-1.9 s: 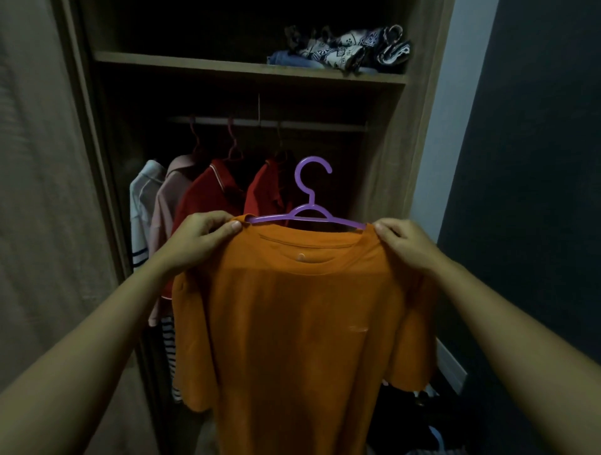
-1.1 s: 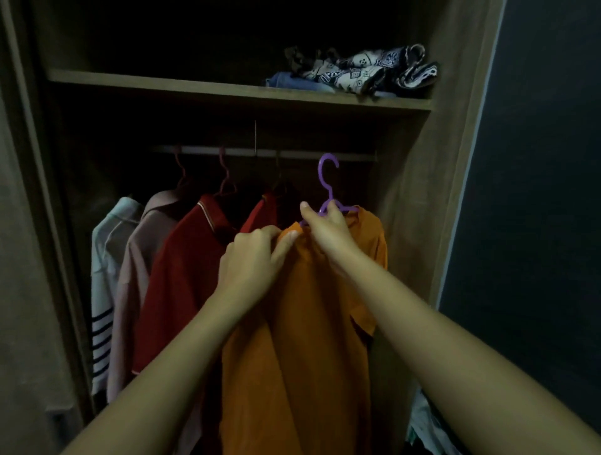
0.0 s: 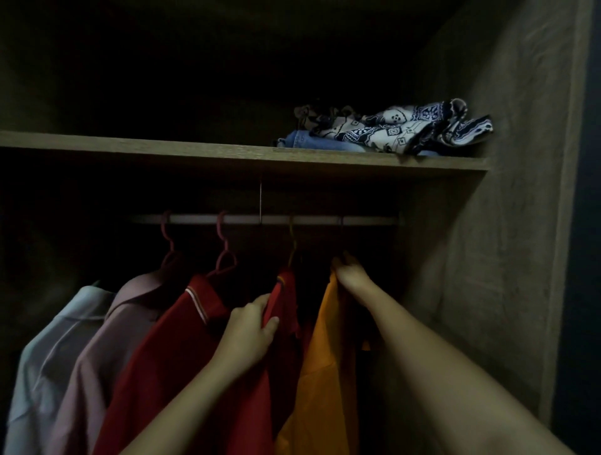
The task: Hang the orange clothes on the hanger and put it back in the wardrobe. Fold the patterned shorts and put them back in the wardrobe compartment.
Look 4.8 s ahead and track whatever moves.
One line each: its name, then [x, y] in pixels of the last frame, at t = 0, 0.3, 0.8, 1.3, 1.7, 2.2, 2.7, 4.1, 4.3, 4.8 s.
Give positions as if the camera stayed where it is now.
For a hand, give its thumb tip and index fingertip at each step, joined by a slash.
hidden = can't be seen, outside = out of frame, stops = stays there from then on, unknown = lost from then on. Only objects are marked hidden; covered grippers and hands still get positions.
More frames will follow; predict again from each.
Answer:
orange T-shirt on purple hanger: [324, 389] [334, 404] hidden hidden hidden hidden hidden hidden hidden hidden
elephant-patterned shorts: [396, 129] [396, 129] [396, 129] [374, 128] [373, 126] [538, 3] outside outside outside outside
left hand: [277, 312]/[276, 287] [277, 313]/[273, 289] [334, 168]/[321, 138] [350, 164]/[319, 140] [357, 165]/[323, 126] [395, 103]/outside [525, 324]/[474, 239] outside outside outside
right hand: [332, 257]/[339, 251] [334, 259]/[335, 257] [390, 168]/[394, 151] [368, 137]/[397, 97] [381, 130]/[380, 116] outside outside outside outside outside

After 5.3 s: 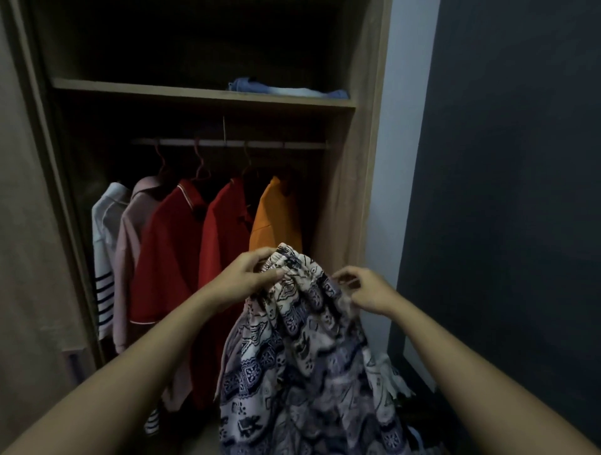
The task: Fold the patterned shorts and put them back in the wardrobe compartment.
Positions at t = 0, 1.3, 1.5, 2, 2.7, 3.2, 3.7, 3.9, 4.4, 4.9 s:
elephant-patterned shorts: [305, 361] [320, 379] [334, 369] [331, 367] [280, 353] [290, 379] [296, 374] [291, 384] [302, 394] [310, 392]
left hand: [285, 274]/[290, 259] [277, 343]/[267, 342] [281, 349]/[276, 338] [267, 320]/[265, 323] [213, 256]/[212, 252] [282, 276]/[281, 270] [285, 281]/[286, 271] [289, 284]/[290, 274] [303, 291]/[304, 286] [294, 284]/[301, 278]
right hand: [349, 298]/[331, 278] [348, 241]/[349, 240] [352, 237]/[352, 238] [375, 241]/[377, 244] [366, 262]/[357, 262] [311, 276]/[302, 279] [309, 273]/[307, 276] [312, 273]/[301, 279] [310, 294]/[314, 279] [322, 293]/[333, 267]

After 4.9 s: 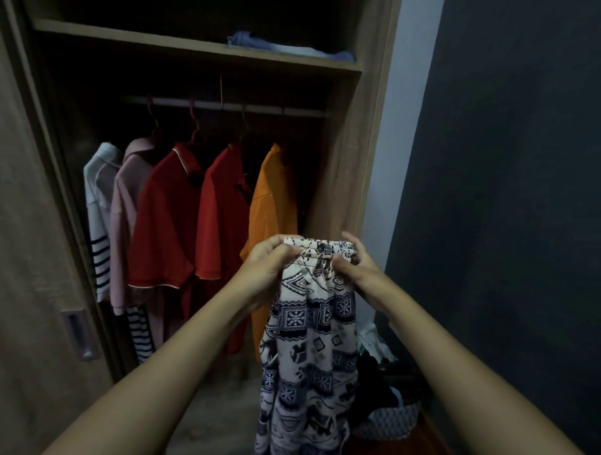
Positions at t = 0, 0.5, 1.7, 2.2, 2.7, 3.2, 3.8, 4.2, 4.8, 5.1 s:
elephant-patterned shorts: [310, 347] [303, 328] [274, 343] [294, 319] [295, 287] [302, 299] [297, 361] [278, 346] [281, 355] [301, 320]
left hand: [296, 248]/[303, 243] [267, 232]/[278, 224] [276, 232]/[272, 224] [268, 331]/[267, 320] [232, 344]/[236, 312] [253, 353]/[290, 340] [292, 281]/[286, 287] [287, 269]/[289, 273] [284, 270]/[268, 275] [264, 316]/[243, 307]
right hand: [325, 256]/[334, 234] [322, 245]/[327, 210] [288, 264]/[288, 242] [276, 211]/[289, 206] [321, 184]/[338, 181] [321, 203]/[336, 202] [302, 274]/[298, 254] [303, 277]/[298, 264] [288, 285]/[288, 269] [308, 279]/[306, 245]

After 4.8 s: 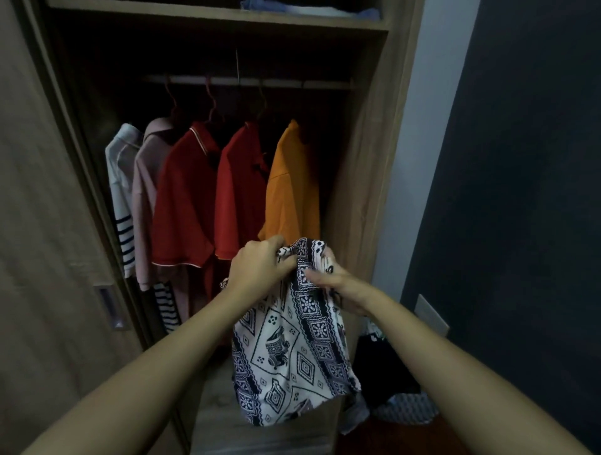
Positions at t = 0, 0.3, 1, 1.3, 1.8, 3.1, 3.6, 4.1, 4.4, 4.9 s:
elephant-patterned shorts: [291, 338] [314, 303] [287, 308] [283, 315] [287, 323] [296, 204] outside outside outside outside
left hand: [297, 252]/[280, 256] [275, 298]/[255, 289] [243, 246]/[227, 226] [237, 247]/[241, 259] [234, 285]/[228, 261] [244, 192]/[238, 182] outside outside outside outside
right hand: [299, 267]/[301, 252] [322, 262]/[321, 227] [330, 247]/[325, 246] [320, 257]/[314, 265] [318, 282]/[324, 275] [331, 232]/[341, 176] outside outside [349, 0]/outside outside

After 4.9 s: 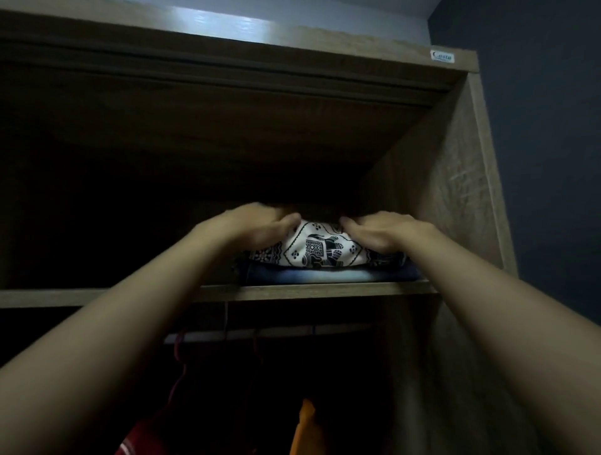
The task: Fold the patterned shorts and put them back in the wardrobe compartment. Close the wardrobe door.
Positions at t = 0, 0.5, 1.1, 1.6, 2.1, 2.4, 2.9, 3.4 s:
elephant-patterned shorts: [321, 246] [311, 265] [311, 265] hidden hidden hidden hidden hidden
left hand: [299, 215]/[283, 225] [288, 193]/[274, 185] outside unknown
right hand: [342, 216]/[353, 224] [357, 214]/[361, 202] outside unknown

